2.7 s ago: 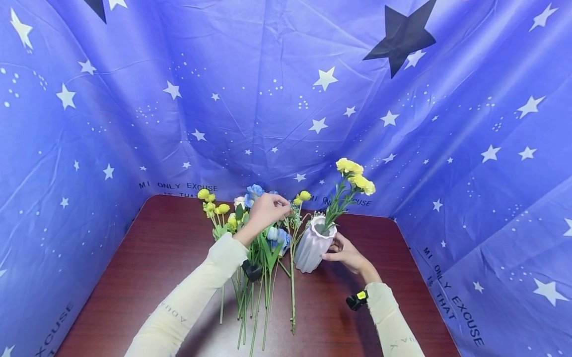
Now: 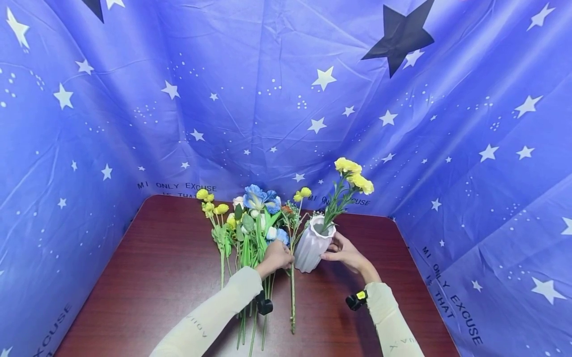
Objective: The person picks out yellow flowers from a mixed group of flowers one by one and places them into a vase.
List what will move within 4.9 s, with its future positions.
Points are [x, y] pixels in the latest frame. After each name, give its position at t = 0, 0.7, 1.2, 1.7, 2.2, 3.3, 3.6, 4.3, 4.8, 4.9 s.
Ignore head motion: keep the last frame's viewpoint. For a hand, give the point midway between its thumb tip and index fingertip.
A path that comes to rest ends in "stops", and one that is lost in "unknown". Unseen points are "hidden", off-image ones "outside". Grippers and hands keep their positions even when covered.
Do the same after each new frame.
yellow poppy stem with few blooms: [293, 246] [292, 244] [292, 243] [292, 241] [293, 235] [294, 224] [294, 218] [299, 203] [300, 187] [302, 184]
left hand: [299, 261] [300, 256] [300, 255] [297, 253] [300, 249] [302, 239] [302, 235] [307, 223] [309, 206] [311, 203]

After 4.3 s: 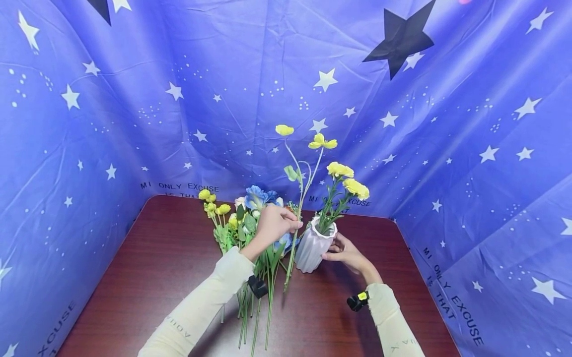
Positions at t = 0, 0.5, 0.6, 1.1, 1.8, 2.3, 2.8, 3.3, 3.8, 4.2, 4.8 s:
yellow poppy stem with few blooms: [300, 203] [302, 187] [304, 184] [311, 166] [316, 145] [315, 145] [314, 154] [313, 165] [316, 175] [318, 184] [318, 190]
left hand: [308, 223] [311, 206] [313, 203] [322, 188] [326, 167] [325, 167] [324, 174] [323, 184] [324, 195] [326, 202] [325, 209]

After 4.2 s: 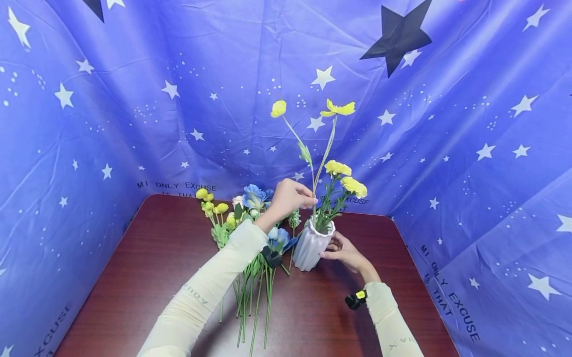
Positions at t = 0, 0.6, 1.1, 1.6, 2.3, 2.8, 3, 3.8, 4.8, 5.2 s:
yellow poppy stem with few blooms: [316, 182] [316, 188] [318, 193] [319, 193] [320, 193] [321, 197] stops
left hand: [324, 201] [323, 207] [324, 214] [324, 215] [326, 205] stops

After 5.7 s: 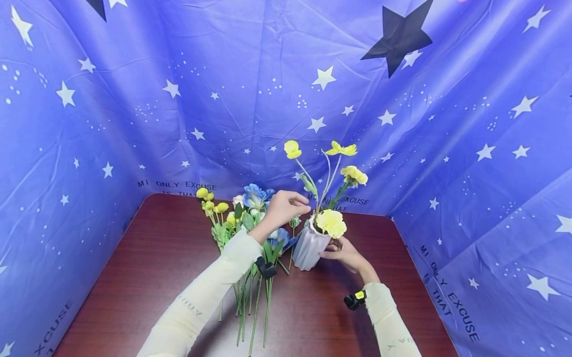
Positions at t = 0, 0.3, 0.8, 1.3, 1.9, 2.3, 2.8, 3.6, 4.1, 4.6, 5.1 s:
left hand: [317, 207] [307, 201] [277, 200] [250, 210] [228, 237] [225, 250] [228, 255] [227, 257] [227, 258] [227, 255] [226, 249]

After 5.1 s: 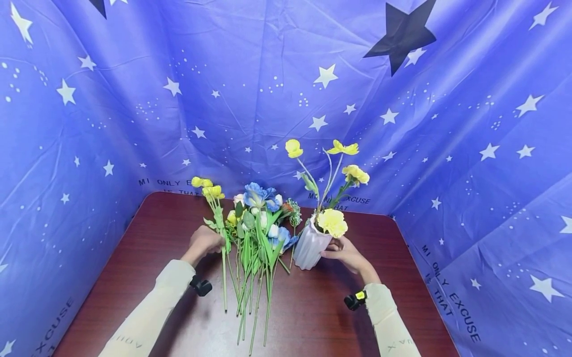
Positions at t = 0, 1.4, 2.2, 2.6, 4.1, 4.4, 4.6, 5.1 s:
leafy yellow poppy stem with many blooms: [221, 228] [245, 209] [256, 189] [264, 174] [293, 141] [300, 146] [304, 150] [309, 164]
left hand: [227, 248] [250, 231] [263, 218] [275, 203] [310, 174] [315, 179] [318, 182] [321, 191]

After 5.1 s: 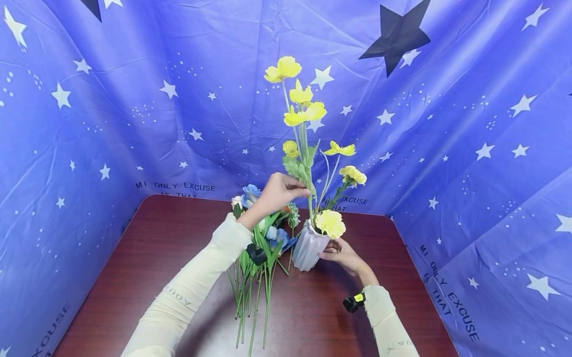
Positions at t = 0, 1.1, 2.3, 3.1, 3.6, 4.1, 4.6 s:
leafy yellow poppy stem with many blooms: [306, 166] [317, 185] [318, 186] [317, 188] [319, 192] stops
left hand: [318, 192] [326, 210] stops

